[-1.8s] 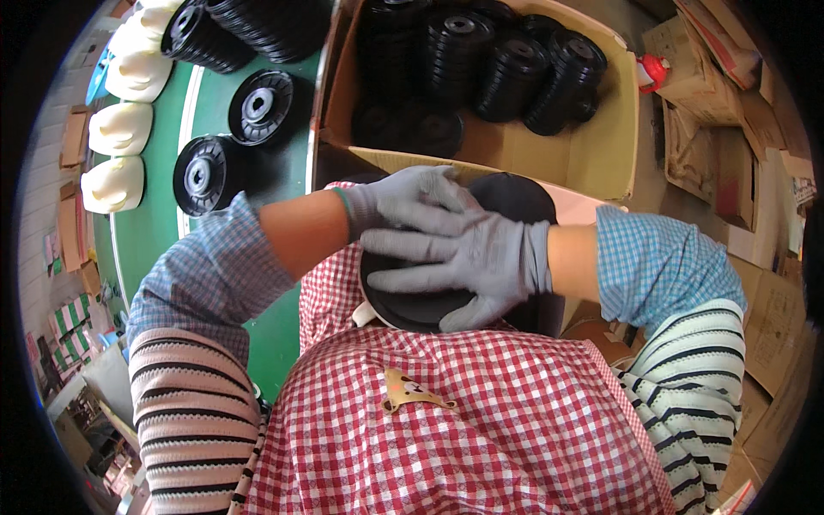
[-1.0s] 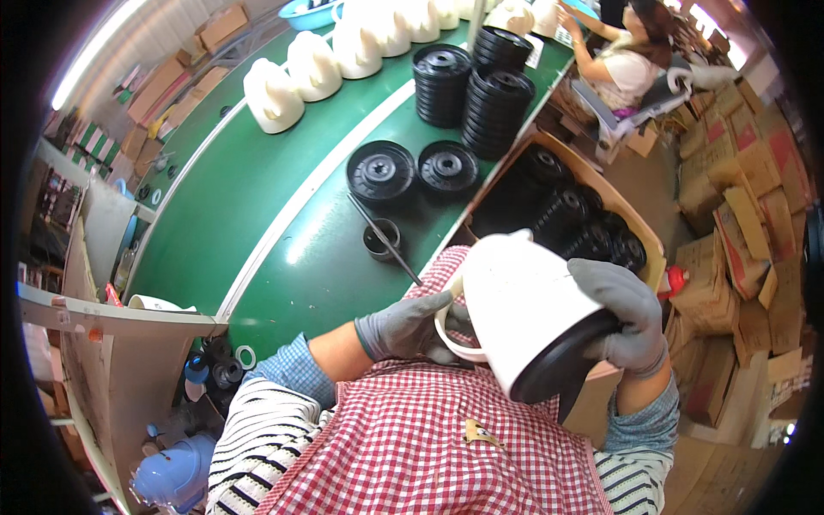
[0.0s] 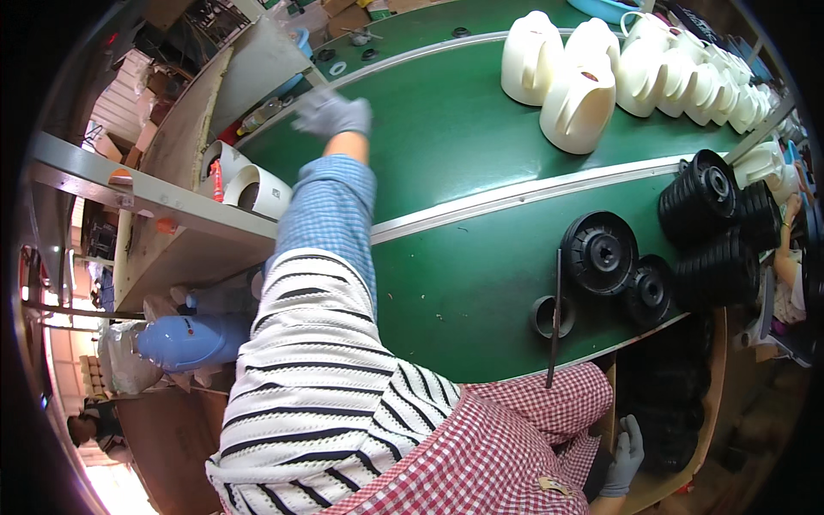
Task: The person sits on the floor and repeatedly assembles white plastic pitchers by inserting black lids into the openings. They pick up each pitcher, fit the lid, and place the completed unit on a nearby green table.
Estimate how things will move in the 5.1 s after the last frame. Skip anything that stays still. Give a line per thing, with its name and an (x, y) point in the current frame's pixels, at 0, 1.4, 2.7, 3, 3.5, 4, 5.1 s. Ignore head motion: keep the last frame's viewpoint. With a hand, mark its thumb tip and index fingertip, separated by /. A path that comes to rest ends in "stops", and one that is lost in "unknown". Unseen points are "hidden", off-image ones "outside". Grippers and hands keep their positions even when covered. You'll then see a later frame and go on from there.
white plastic pitcher: (259, 193) (637, 396) (444, 308) (499, 299) (547, 323) (540, 348) (560, 376)
black round lid: (651, 290) (651, 290) (653, 290) (614, 436) (508, 491) (585, 514) (608, 484)
left hand: (353, 103)/(318, 90) (541, 381)/(568, 368) (474, 295)/(506, 307) (519, 282)/(554, 292) (565, 376)/(593, 403) (564, 373)/(594, 404) (566, 394)/(592, 372)
right hand: (622, 436)/(629, 417) (668, 468)/(689, 409) (682, 306)/(682, 310) (617, 476)/(636, 439) outside/(524, 464) outside/(636, 512) (620, 507)/(645, 449)

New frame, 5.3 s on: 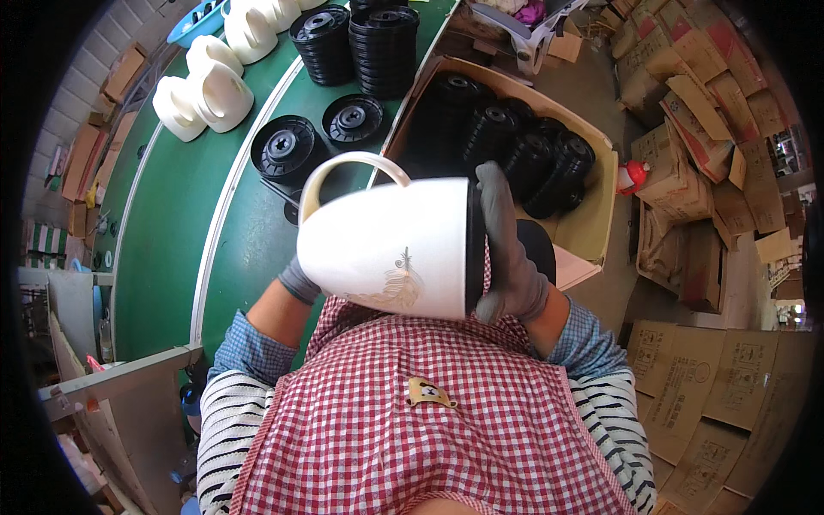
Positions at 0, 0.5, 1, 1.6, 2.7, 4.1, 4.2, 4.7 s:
white plastic pitcher: (389, 247) (410, 250) (408, 245) (450, 263) (466, 265) (479, 288) (479, 286) (471, 280)
black round lid: (475, 247) (505, 257) (507, 260) hidden hidden hidden hidden hidden
left hand: (352, 230)/(364, 198) (363, 226)/(374, 192) (356, 210)/(387, 193) (445, 230)/(444, 203) (447, 297)/(469, 259) (424, 289)/(430, 222) (447, 304)/(453, 239) (445, 303)/(459, 238)
right hand: (483, 295)/(477, 182) (510, 271)/(483, 179) (481, 361)/(511, 219) (509, 241)/(508, 199) (475, 300)/(482, 261) (471, 319)/(502, 224) (481, 310)/(501, 222) (484, 273)/(486, 235)

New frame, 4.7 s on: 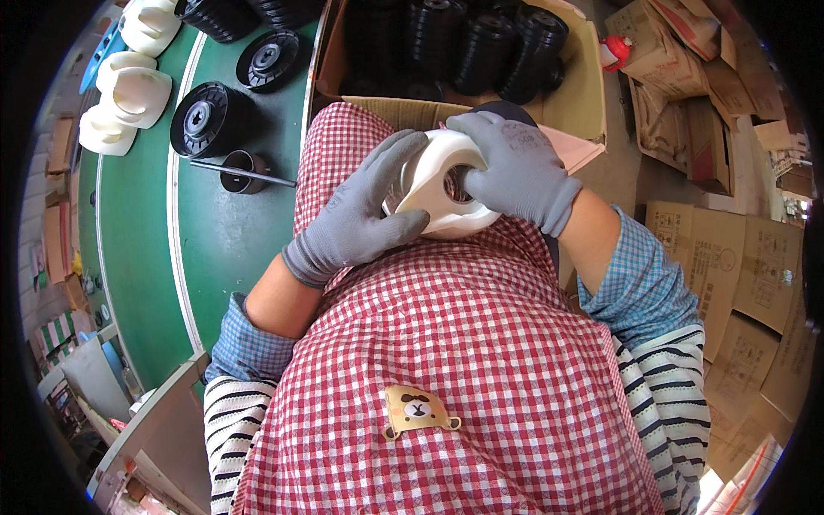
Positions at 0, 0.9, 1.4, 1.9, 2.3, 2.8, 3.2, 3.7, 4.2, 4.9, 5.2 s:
white plastic pitcher: (448, 184) (468, 149) (426, 217) (429, 174) (431, 177) (421, 180) (432, 181) (316, 111) (104, 183) (109, 161) (109, 161)
black round lid: hidden hidden (431, 184) (429, 165) (424, 176) (418, 179) (431, 175) (443, 133) hidden hidden hidden
left hand: (421, 222)/(417, 138) (358, 220)/(340, 123) (443, 134)/(445, 113) (464, 119)/(453, 117) (446, 123)/(437, 121) (437, 126)/(429, 127) (413, 124)/(411, 123) (231, 183)/(303, 152) (114, 181)/(113, 189) (122, 343)/(114, 371) (146, 395)/(147, 419)
right hand: (464, 172)/(455, 125) (531, 130)/(519, 66) (455, 199)/(451, 116) (383, 223)/(348, 202) (405, 235)/(368, 202) (430, 243)/(377, 204) (431, 148)/(427, 110) (448, 96)/outside (425, 112)/(412, 88) (459, 101)/(455, 90) (479, 114)/(481, 105)

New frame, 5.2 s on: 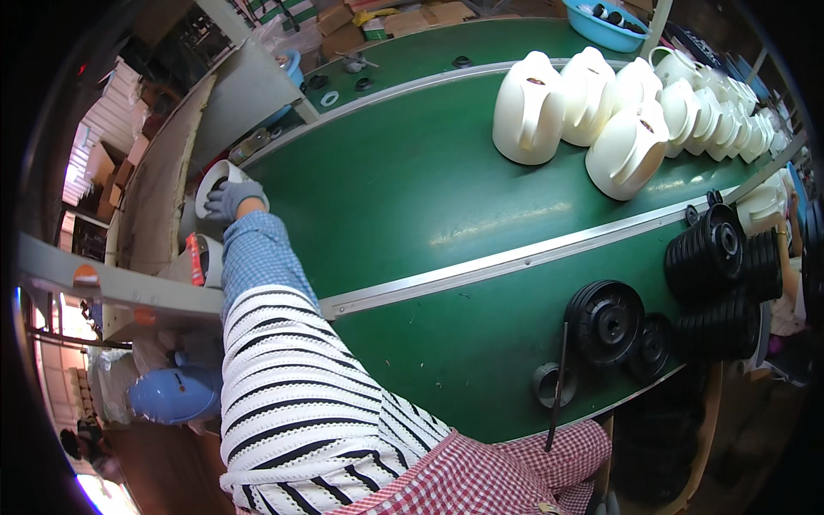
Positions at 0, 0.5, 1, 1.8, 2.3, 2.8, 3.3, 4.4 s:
white plastic pitcher: (225, 191) (323, 158) (590, 459) outside (498, 430) (523, 404) (553, 459) (568, 506)
black round lid: (651, 346) (651, 346) (651, 346) (651, 346) (640, 325) outside outside outside
left hand: (245, 186)/(217, 186) (332, 167)/(322, 155) (520, 481)/(535, 488) (552, 503)/(587, 508) (511, 404)/(543, 403) (526, 390)/(552, 382) (551, 451)/(579, 434) (563, 405)/(584, 446)
right hand: (600, 505)/(607, 495) (644, 451)/(661, 422) (643, 476)/(643, 431) outside/(595, 495) (649, 354)/(662, 352) outside/(598, 496) outside outside

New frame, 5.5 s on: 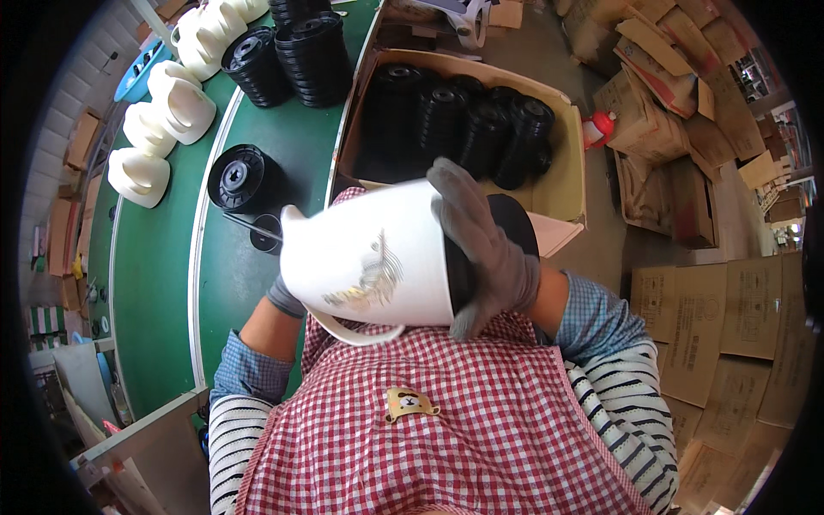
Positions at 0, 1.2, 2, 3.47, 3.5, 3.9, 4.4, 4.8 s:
white plastic pitcher: (371, 257) (425, 264) (426, 254) (429, 260) (429, 260) (429, 234) (445, 281) (427, 259)
black round lid: (460, 257) hidden hidden hidden hidden hidden (463, 241) (447, 229)
left hand: (283, 208)/(351, 211) (421, 241)/(423, 211) (420, 292)/(420, 261) (357, 273)/(358, 265) (350, 272)/(358, 279) (372, 259)/(393, 239) (403, 217)/(406, 208) (463, 211)/(456, 208)
right hand: (449, 316)/(435, 191) (451, 263)/(433, 207) (434, 297)/(439, 272) (454, 233)/(452, 215) (456, 230)/(455, 218) (511, 284)/(503, 241) (461, 285)/(439, 224) (395, 288)/(361, 245)

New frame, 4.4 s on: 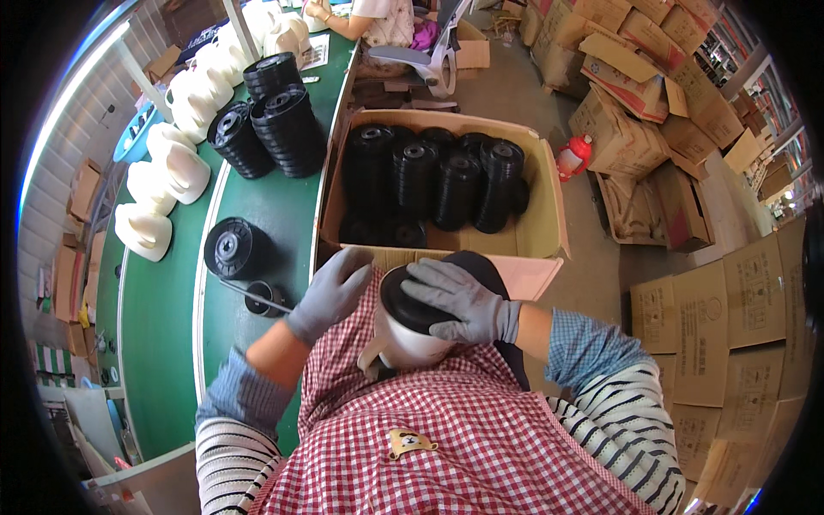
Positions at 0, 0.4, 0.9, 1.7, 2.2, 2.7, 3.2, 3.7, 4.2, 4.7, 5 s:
white plastic pitcher: (415, 335) (399, 314) (393, 308) (404, 328) (348, 303) (133, 283) (131, 275) stops
white plastic pitcher: hidden hidden hidden hidden hidden (160, 472) (160, 472) (150, 481) (101, 353) (317, 266) (309, 314)
black round lid: (422, 297) (412, 297) (405, 294) (405, 296) (394, 321) hidden hidden hidden hidden hidden hidden
left hand: (375, 278)/(378, 269) (434, 264)/(429, 263) (428, 272)/(432, 266) (398, 268)/(401, 257) (292, 321)/(335, 320) (141, 287)/(135, 292) (128, 325)/(122, 344) (159, 462)/(157, 477) (143, 354)/(131, 330) (241, 327)/(241, 309) (272, 329)/(296, 301)
right hand: (431, 336)/(407, 282) (371, 346)/(338, 309) (381, 347)/(347, 318) (402, 268)/(400, 219) (409, 308)/(357, 237) (387, 250)/(375, 232) (415, 239)/(407, 229) (413, 230)/(408, 224) (246, 260)/(230, 235) (276, 225)/(259, 210) (246, 261)/(223, 253)

